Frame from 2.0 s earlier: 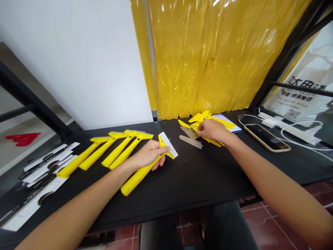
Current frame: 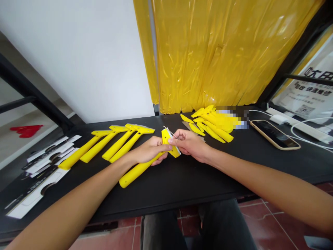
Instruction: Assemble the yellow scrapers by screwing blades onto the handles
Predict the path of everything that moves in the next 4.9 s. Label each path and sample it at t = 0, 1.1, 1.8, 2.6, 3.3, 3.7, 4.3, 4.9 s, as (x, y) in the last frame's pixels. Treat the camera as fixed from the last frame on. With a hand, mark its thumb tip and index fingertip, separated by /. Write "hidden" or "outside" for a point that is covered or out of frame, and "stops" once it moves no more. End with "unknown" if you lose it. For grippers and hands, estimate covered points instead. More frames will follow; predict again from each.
yellow scraper with blade: (147, 162) (144, 150) (144, 148) (143, 149) (143, 152) (147, 157) (148, 157) (161, 137)
small red-handled screwdriver: (174, 136) (184, 129) (172, 140) (173, 140) (174, 130) (173, 131) (176, 128) (176, 128)
yellow blade clamp plate: (170, 143) (160, 133) (154, 129) (156, 130) (159, 131) (162, 132) (163, 133) (169, 131)
left hand: (174, 149)/(163, 159) (164, 135)/(156, 150) (159, 129)/(155, 139) (162, 131)/(157, 142) (164, 133)/(158, 145) (168, 135)/(163, 146) (167, 134)/(163, 146) (166, 136)/(165, 129)
right hand: (167, 142)/(175, 141) (177, 136)/(177, 138) (169, 145)/(163, 142) (169, 147)/(168, 146) (169, 136)/(171, 139) (167, 137)/(170, 140) (169, 133)/(172, 134) (169, 133)/(178, 139)

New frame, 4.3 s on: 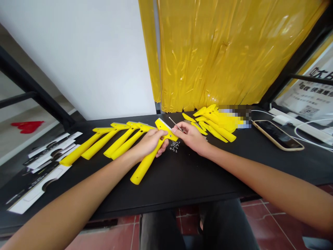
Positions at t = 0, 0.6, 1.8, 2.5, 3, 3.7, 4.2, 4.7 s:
yellow scraper with blade: (150, 154) (163, 134) (145, 142) (150, 143) (149, 143) (159, 151) stops
small red-handled screwdriver: (178, 126) (179, 126) (184, 117) (188, 124) (186, 125) (189, 118) stops
left hand: (169, 132)/(165, 144) (168, 134)/(167, 127) (158, 121)/(154, 125) (157, 122)/(155, 125) (157, 123)/(158, 125) (172, 133)/(174, 134) stops
right hand: (171, 131)/(174, 132) (172, 131)/(180, 137) (189, 119)/(187, 122) (185, 116)/(187, 124) (182, 120)/(185, 126) (193, 109)/(191, 115) (194, 110)/(192, 115) (193, 112)/(191, 118)

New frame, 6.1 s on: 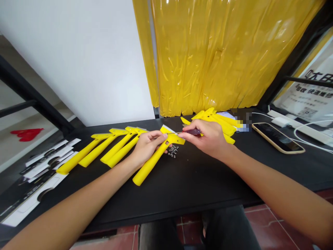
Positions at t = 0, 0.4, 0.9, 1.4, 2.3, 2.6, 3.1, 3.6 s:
yellow scraper with blade: (156, 156) (152, 150) (147, 145) (144, 148) stops
small red-handled screwdriver: (186, 133) (181, 129) (178, 128) (175, 133) stops
left hand: (170, 136)/(169, 139) (161, 130)/(159, 133) (154, 127)/(155, 130) (156, 130)/(158, 132) (157, 131)/(160, 132) (157, 132)/(160, 130) (156, 130)/(158, 127) (155, 130)/(158, 128)
right hand: (180, 135)/(185, 134) (181, 134)/(179, 130) (180, 130)/(182, 132) (178, 134)/(179, 141) (175, 136)/(176, 134) (177, 133)/(176, 139) (176, 136)/(176, 137) (177, 135)/(176, 140)

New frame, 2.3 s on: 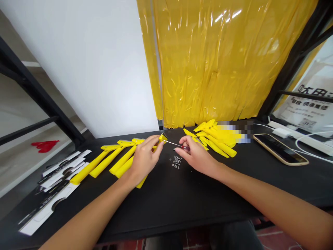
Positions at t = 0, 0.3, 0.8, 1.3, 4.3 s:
yellow scraper with blade: (151, 159) (152, 159) (151, 159) (151, 159) (168, 151)
small red-handled screwdriver: (180, 146) (178, 144) (179, 145) (178, 145) (190, 128)
right hand: (179, 148)/(180, 146) (181, 145)/(181, 151) (180, 147)/(180, 148) (181, 147)/(180, 151) (183, 137)/(192, 141)

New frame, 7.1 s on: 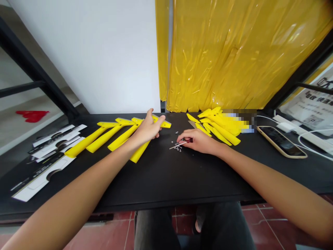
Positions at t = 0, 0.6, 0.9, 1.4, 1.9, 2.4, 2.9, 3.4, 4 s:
yellow scraper with blade: (146, 141) (149, 138) (151, 137) (155, 138) (161, 153) (162, 151) (166, 146) (167, 137) (149, 137)
small red-handled screwdriver: (181, 144) (180, 144) (179, 143) (199, 116) (195, 124) (194, 123) (191, 118) (194, 116) (191, 139)
left hand: (165, 117)/(153, 109) (166, 133)/(170, 121) (167, 132)/(171, 121) (179, 124)/(176, 116) (188, 134)/(187, 139) (187, 136)/(186, 140) (178, 134)/(182, 131) (173, 138)/(183, 126) (171, 126)/(168, 130)
right hand: (180, 144)/(177, 143) (181, 145)/(178, 145) (179, 144)/(179, 145) (187, 125)/(186, 126) (183, 129)/(182, 130) (181, 131)/(184, 127) (183, 129)/(191, 133) (184, 126)/(195, 130) (190, 144)/(188, 144)

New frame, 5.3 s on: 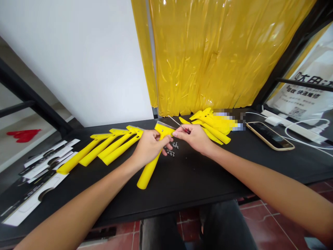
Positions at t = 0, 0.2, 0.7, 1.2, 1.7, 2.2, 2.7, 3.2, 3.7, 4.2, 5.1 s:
yellow scraper with blade: (154, 157) (154, 157) (153, 157) (153, 157) (150, 154) (151, 154) (151, 153) (150, 153) (143, 147) (142, 147) (150, 128)
small red-handled screwdriver: (179, 125) (178, 126) (178, 127) (180, 119) (180, 125) (185, 121) (184, 123) (184, 124) (179, 126) (176, 129) (175, 127)
left hand: (173, 137)/(172, 142) (173, 139)/(172, 143) (173, 138)/(174, 145) (172, 134)/(171, 143) (168, 132)/(164, 140) (164, 132)/(163, 139) (165, 132)/(164, 139) (166, 132)/(164, 140) (158, 129)/(155, 137) (157, 131)/(155, 138) (156, 127)/(159, 121)
right hand: (173, 134)/(174, 136) (172, 135)/(175, 137) (172, 136)/(177, 134) (183, 118)/(181, 125) (181, 123)/(181, 120) (187, 119)/(185, 119) (185, 123)/(183, 123) (183, 124)/(184, 125) (181, 126)/(183, 126) (178, 130)/(181, 132) (178, 131)/(179, 135)

